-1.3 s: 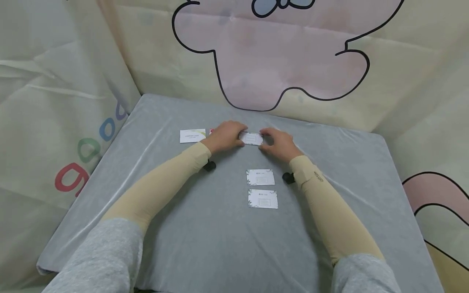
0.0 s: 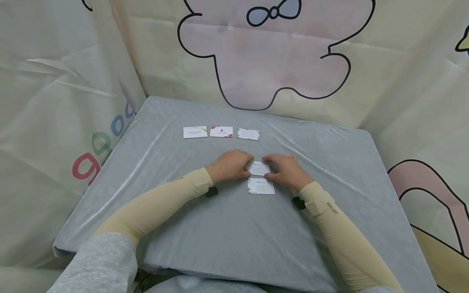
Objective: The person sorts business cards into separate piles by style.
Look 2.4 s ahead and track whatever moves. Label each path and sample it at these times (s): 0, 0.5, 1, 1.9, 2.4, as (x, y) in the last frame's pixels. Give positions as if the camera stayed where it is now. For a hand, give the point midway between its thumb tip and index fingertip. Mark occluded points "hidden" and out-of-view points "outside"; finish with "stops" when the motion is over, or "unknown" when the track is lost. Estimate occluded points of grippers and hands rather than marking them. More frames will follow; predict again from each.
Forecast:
white business card with dark leafy border: (259, 168) (253, 160) (249, 136) stops
left hand: (253, 169) (249, 159) (245, 133) stops
right hand: (267, 168) (262, 159) (258, 136) stops

